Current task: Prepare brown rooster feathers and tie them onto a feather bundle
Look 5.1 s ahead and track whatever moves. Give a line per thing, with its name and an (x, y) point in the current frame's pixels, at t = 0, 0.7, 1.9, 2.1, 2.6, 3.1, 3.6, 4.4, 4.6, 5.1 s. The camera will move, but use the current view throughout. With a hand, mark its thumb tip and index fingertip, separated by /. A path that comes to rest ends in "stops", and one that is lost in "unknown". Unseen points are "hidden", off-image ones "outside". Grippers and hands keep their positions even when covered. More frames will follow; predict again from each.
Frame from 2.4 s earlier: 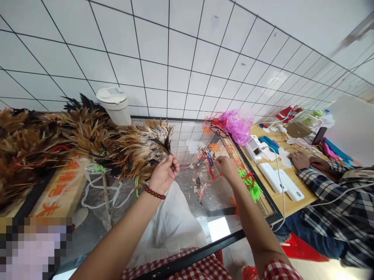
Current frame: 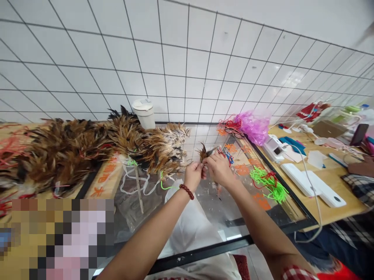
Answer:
blue thread snips: (229, 158) (229, 158) (229, 158) (229, 158) (229, 158) (233, 149) (242, 147) (245, 155) stops
right hand: (207, 163)/(204, 164) (208, 164)/(204, 168) (221, 154)/(219, 154) (205, 166)/(207, 169) (233, 153)/(233, 154) (228, 149)/(232, 150) (240, 152)/(243, 155) (261, 140)/(265, 142) (257, 161)/(258, 160) (227, 148)/(226, 148)

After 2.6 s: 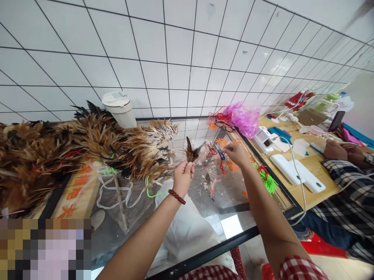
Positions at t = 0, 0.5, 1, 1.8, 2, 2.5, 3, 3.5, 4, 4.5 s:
blue thread snips: (220, 152) (224, 146) (233, 142) (237, 151) (237, 151) (237, 151) (237, 151) (237, 151) hidden hidden
thin red string: (213, 150) (213, 150) (213, 150) (213, 150) (213, 150) (213, 150) (214, 158) (212, 160) (217, 159) (220, 164)
right hand: (224, 149)/(224, 150) (219, 145)/(223, 146) (231, 147)/(234, 149) (253, 135)/(257, 137) (249, 157)/(249, 156) (217, 144)/(217, 144) (218, 153)/(219, 154) (213, 155)/(210, 155) (210, 146)/(212, 140) (217, 146)/(218, 146)

